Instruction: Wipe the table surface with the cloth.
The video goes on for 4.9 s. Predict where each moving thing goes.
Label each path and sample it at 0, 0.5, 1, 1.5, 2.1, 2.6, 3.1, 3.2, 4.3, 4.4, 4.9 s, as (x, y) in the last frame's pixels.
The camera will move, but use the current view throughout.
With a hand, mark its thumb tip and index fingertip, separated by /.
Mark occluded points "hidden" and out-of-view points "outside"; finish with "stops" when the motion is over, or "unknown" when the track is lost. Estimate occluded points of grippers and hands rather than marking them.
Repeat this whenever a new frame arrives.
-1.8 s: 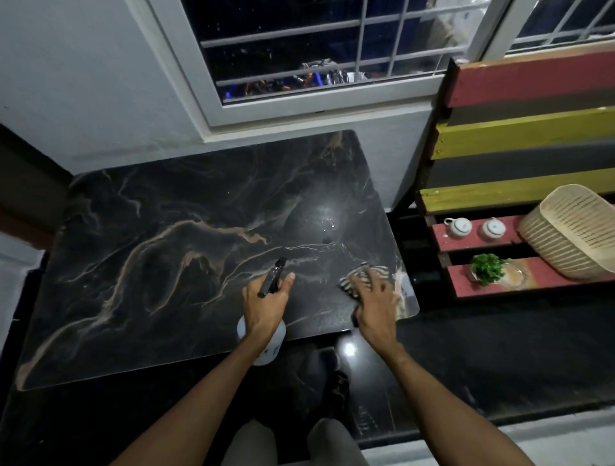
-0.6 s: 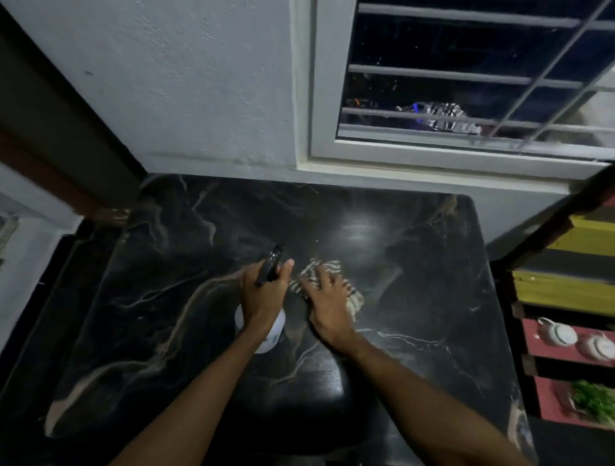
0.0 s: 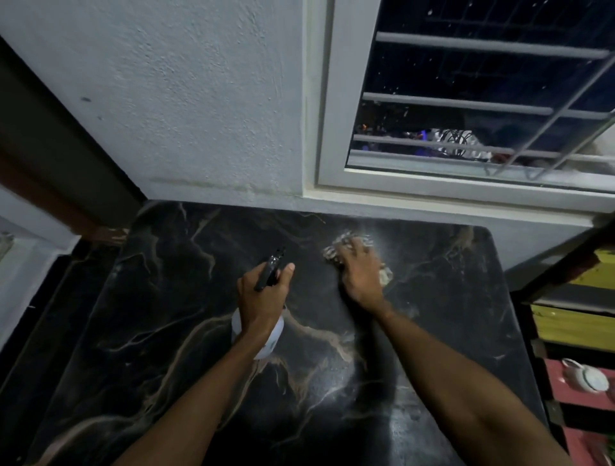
striped cloth: (357, 258) (409, 235) (492, 288) (440, 353) (240, 366) (367, 417) outside outside (443, 340) (474, 324) (378, 260)
white spray bottle with black nozzle: (261, 313) (308, 282) (386, 331) (355, 426) (146, 453) outside outside outside (345, 382) (333, 361) (308, 280)
left hand: (291, 266)/(284, 288) (335, 243)/(323, 262) (410, 282)/(401, 304) (379, 357)/(374, 387) (179, 377)/(171, 408) (211, 431)/outside outside outside (372, 332)/(368, 359) (361, 314)/(354, 340) (333, 242)/(326, 260)
right hand: (347, 271)/(338, 246) (397, 247)/(392, 222) (482, 307)/(473, 276) (429, 375)/(409, 338) (241, 392)/(215, 369) (352, 447)/(345, 397) outside outside (433, 358)/(419, 327) (452, 330)/(458, 301) (366, 276)/(356, 247)

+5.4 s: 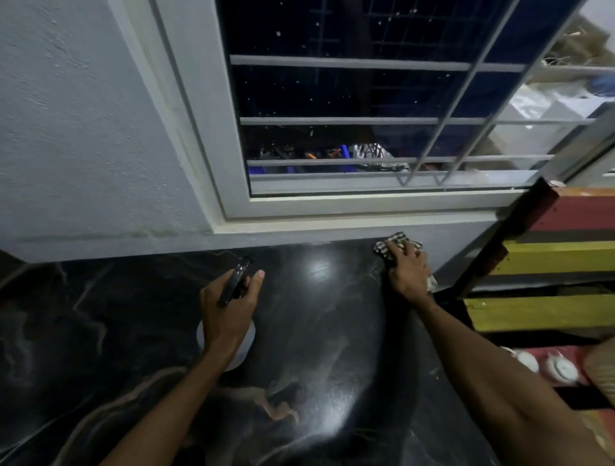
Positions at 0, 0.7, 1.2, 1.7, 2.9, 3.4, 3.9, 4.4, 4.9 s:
striped cloth: (403, 255) outside (365, 385) (286, 270) outside outside outside (472, 440) (477, 344)
white spray bottle with black nozzle: (229, 321) outside outside (97, 425) outside outside outside outside outside
left hand: (257, 274)/(249, 297) (284, 423)/(282, 462) (217, 464)/outside (124, 354)/(118, 385) outside outside outside outside (413, 417)/outside
right hand: (394, 272)/(389, 245) outside (363, 408)/(350, 364) (281, 283)/(280, 259) outside outside outside outside/(446, 428) (476, 358)/(461, 326)

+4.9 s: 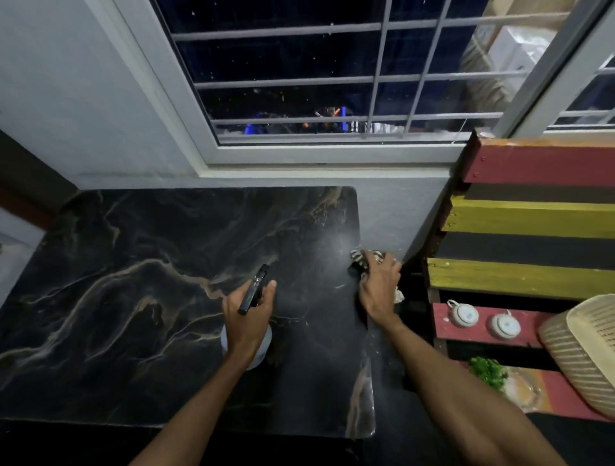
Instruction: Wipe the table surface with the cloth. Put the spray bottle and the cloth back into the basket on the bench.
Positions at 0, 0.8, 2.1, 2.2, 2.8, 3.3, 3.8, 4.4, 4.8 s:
striped cloth: (375, 268) (255, 244) (322, 305) (334, 316) (351, 401) (419, 425) outside outside outside
white spray bottle with black nozzle: (248, 324) (166, 264) (203, 315) (203, 338) (180, 397) (264, 429) (595, 389) outside (606, 344)
left hand: (271, 284)/(260, 308) (188, 231)/(180, 248) (231, 277)/(219, 297) (230, 294)/(219, 316) (213, 349)/(197, 379) (306, 389)/(285, 421) outside outside (606, 356)/outside
right hand: (370, 278)/(365, 253) (241, 254)/(232, 235) (311, 333)/(297, 300) (320, 343)/(308, 308) (335, 436)/(324, 390) (416, 437)/(412, 404) outside outside outside/(606, 355)

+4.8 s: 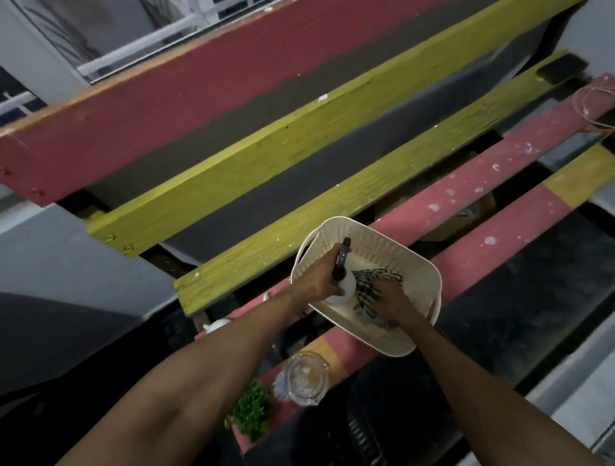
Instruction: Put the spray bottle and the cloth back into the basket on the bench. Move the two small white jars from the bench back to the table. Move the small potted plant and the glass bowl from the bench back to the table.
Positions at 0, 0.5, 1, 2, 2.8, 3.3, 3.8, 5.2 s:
small white jar: (217, 327) (224, 327) (230, 328) outside outside outside stops
small white jar: (266, 315) (266, 315) (266, 313) outside outside outside stops
small green potted plant: (250, 408) (250, 408) (250, 408) (250, 408) (250, 408) (250, 408) (250, 408) outside
clear glass bowl: (306, 378) (306, 378) (306, 378) (306, 378) (306, 378) (306, 378) (306, 378) outside
left hand: (344, 293)/(347, 250) (217, 318)/(220, 296) (239, 337)/(214, 317) outside outside outside outside outside
right hand: (359, 291)/(352, 284) (319, 332)/(310, 325) (256, 331)/(269, 294) outside outside outside outside outside/(155, 455)

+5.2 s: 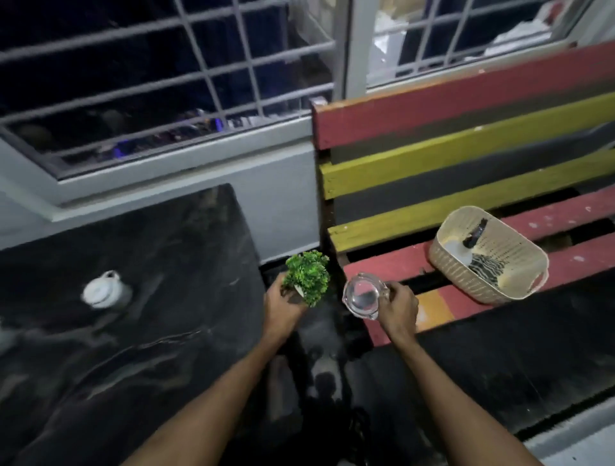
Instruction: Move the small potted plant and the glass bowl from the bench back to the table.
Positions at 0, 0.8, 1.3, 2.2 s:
small green potted plant: (306, 277) (26, 278) (57, 276) outside
clear glass bowl: (365, 295) (35, 398) (39, 393) (11, 403)
left hand: (316, 301)/(303, 279) (22, 304)/(18, 282) (48, 294)/(51, 282) outside
right hand: (383, 297)/(381, 291) (77, 387)/(69, 381) (81, 385)/(75, 373) (27, 352)/(45, 327)

